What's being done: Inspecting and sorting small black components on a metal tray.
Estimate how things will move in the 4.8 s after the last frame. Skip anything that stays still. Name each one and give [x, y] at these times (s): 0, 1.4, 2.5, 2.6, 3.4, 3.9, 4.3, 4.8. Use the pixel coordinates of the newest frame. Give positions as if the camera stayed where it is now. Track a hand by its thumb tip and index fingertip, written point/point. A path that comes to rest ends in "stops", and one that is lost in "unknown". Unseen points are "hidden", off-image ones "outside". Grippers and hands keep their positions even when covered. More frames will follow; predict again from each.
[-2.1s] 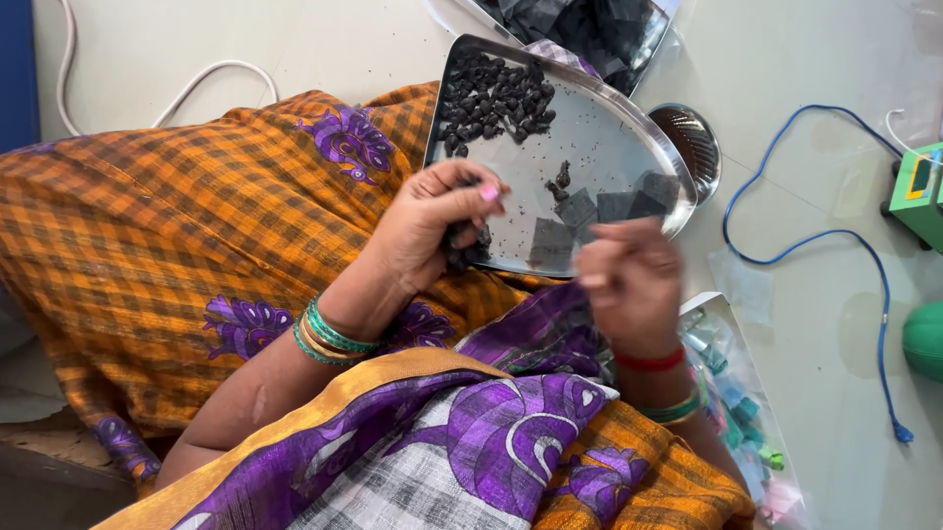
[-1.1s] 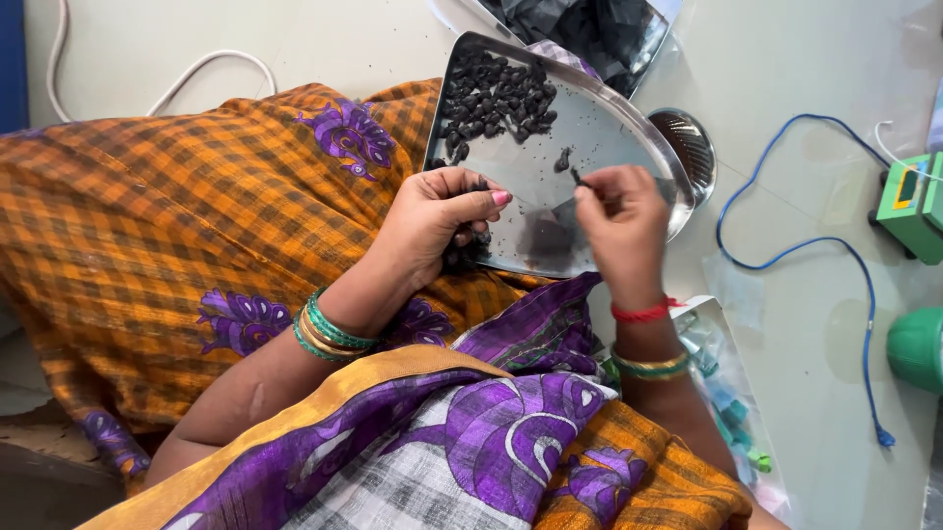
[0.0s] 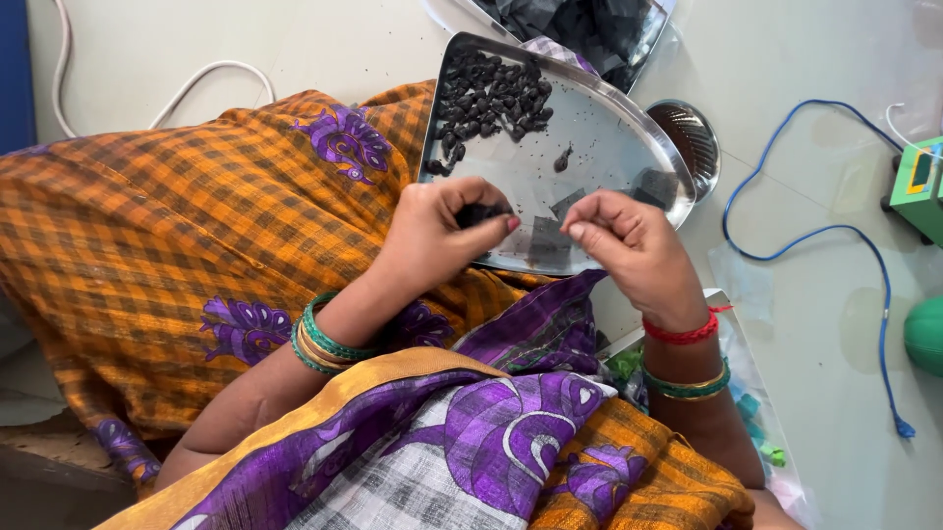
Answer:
strung bunch of black buds: [474, 218] [472, 236] [470, 254] [470, 248] [463, 245] [460, 264] [458, 247] [468, 235]
left hand: [513, 222]/[504, 217] [506, 196]/[506, 191] [511, 232]/[499, 221] [508, 216]/[497, 208] [475, 181]/[477, 169] [492, 208]/[483, 195] [488, 186]/[499, 178] [494, 204]/[486, 201]
right hand: [573, 226]/[566, 226] [539, 257]/[535, 263] [517, 257]/[533, 166] [524, 265]/[526, 183] [600, 310]/[561, 293] [532, 267]/[508, 196] [670, 230]/[681, 217] [630, 177]/[631, 175]

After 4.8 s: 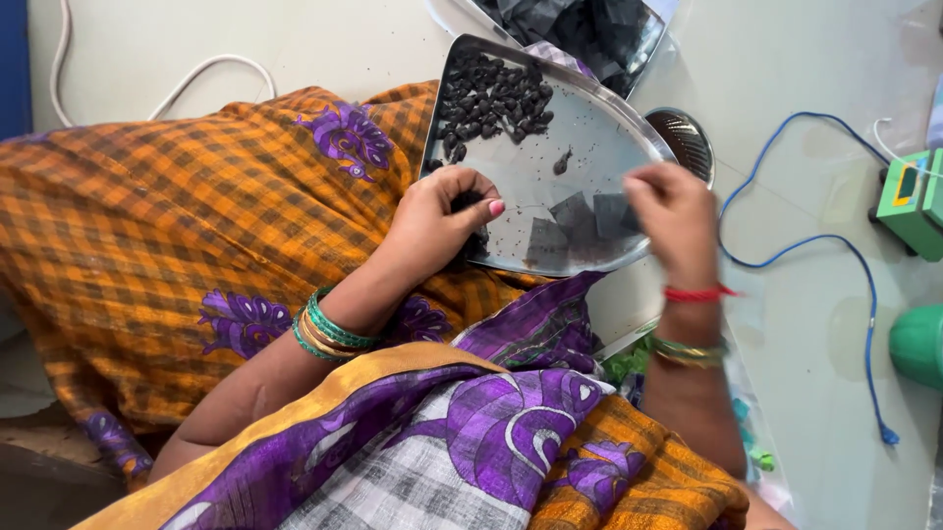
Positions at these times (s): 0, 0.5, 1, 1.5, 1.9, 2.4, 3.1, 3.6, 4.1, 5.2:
strung bunch of black buds: [471, 236] [466, 248] [466, 244] [476, 240] [475, 238] [488, 226] [471, 252] [465, 249] [467, 246] [490, 253]
small black bud: [561, 163] [541, 162] [509, 202] [520, 204] hidden hidden hidden hidden hidden hidden
left hand: [498, 206]/[490, 202] [492, 188]/[494, 188] [500, 196]/[504, 193] [511, 205]/[514, 201] [510, 205]/[512, 197] [528, 236]/[526, 235] [510, 229]/[497, 218] [491, 195]/[496, 188] [494, 204]/[486, 194] [512, 279]/[517, 270]
right hand: [631, 183]/[632, 181] [547, 172]/[558, 161] [543, 206]/[535, 170] [513, 239]/[506, 243] [579, 182]/[572, 183] [556, 187]/[549, 190] [548, 248]/[568, 147] [579, 255]/[578, 212] [593, 269]/[641, 167] [720, 212]/[690, 189]

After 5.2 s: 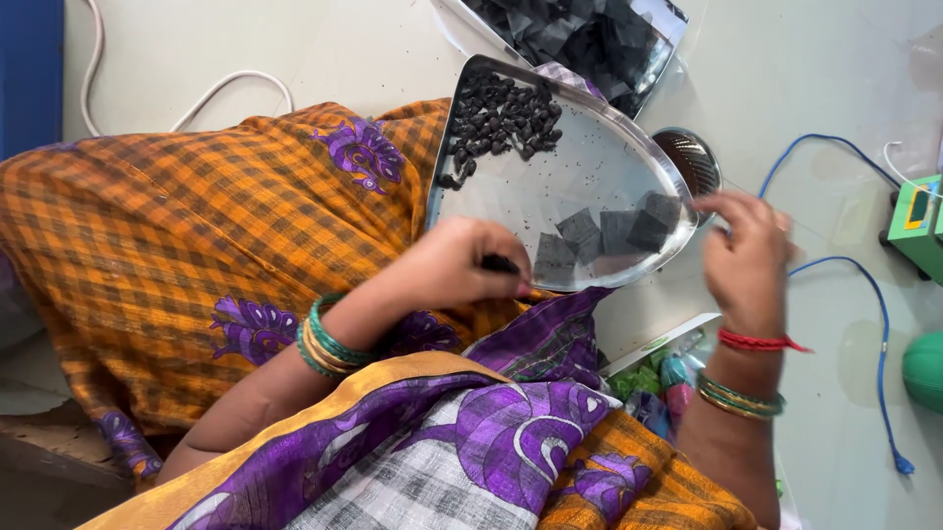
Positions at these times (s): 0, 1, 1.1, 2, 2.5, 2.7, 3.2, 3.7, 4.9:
strung bunch of black buds: [500, 265] [472, 258] [474, 262] [476, 258] [479, 250] [479, 258] [473, 264] [477, 266] [480, 260]
small black bud: hidden [532, 213] [523, 214] [520, 203] [512, 198] [525, 212] hidden hidden hidden
heap of loose black buds: [504, 118] [504, 118] [504, 118] [504, 118] [504, 118] [504, 118] [504, 118] [504, 118] [482, 115]
left hand: [520, 292]/[526, 283] [505, 211]/[513, 207] [510, 219]/[513, 214] [507, 202]/[507, 200] [512, 211]/[507, 201] [510, 205]/[509, 203] [521, 233]/[522, 231] [524, 231]/[515, 223] [523, 319]/[527, 306]
right hand: [728, 231]/[697, 208] [543, 232]/[546, 213] [537, 234]/[538, 219] [512, 249]/[502, 246] [533, 234]/[530, 239] [510, 238]/[506, 237] [640, 206]/[660, 137] [535, 270]/[556, 166] [491, 134]/[474, 104]

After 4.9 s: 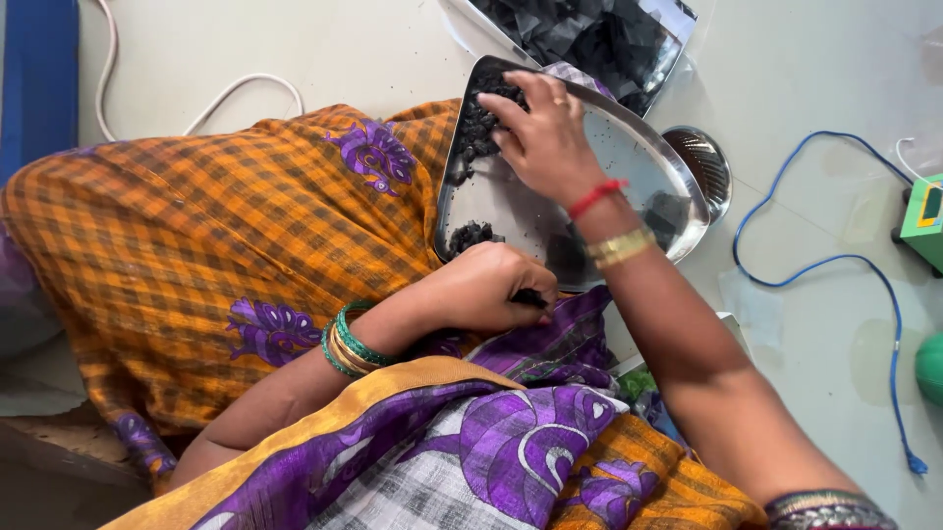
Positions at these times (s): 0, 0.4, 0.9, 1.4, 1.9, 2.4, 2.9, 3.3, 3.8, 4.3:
strung bunch of black buds: [494, 262] [510, 250] [473, 250] [480, 255] [478, 251] [492, 249] [490, 246] [498, 237] [485, 264] [483, 269]
heap of loose black buds: [498, 118] [559, 179] [584, 194] stops
small black bud: hidden hidden [514, 210] [536, 207] [525, 211] [538, 217] [526, 200] hidden hidden hidden
left hand: [537, 320]/[541, 307] [530, 271]/[534, 260] [484, 178]/[482, 178] [517, 210]/[524, 203] [525, 216]/[524, 212] [525, 214]/[523, 214] [513, 198]/[511, 198] [539, 241]/[542, 243] [523, 224]/[516, 211] [508, 206]/[519, 193]
right hand: [503, 135]/[486, 105] [574, 208]/[547, 179] [513, 220]/[517, 201] [552, 218]/[558, 206] [580, 235]/[569, 213] [525, 242]/[520, 241] [529, 242]/[526, 243] [592, 206]/[588, 205] [592, 280]/[594, 230] [550, 268]/[523, 217]

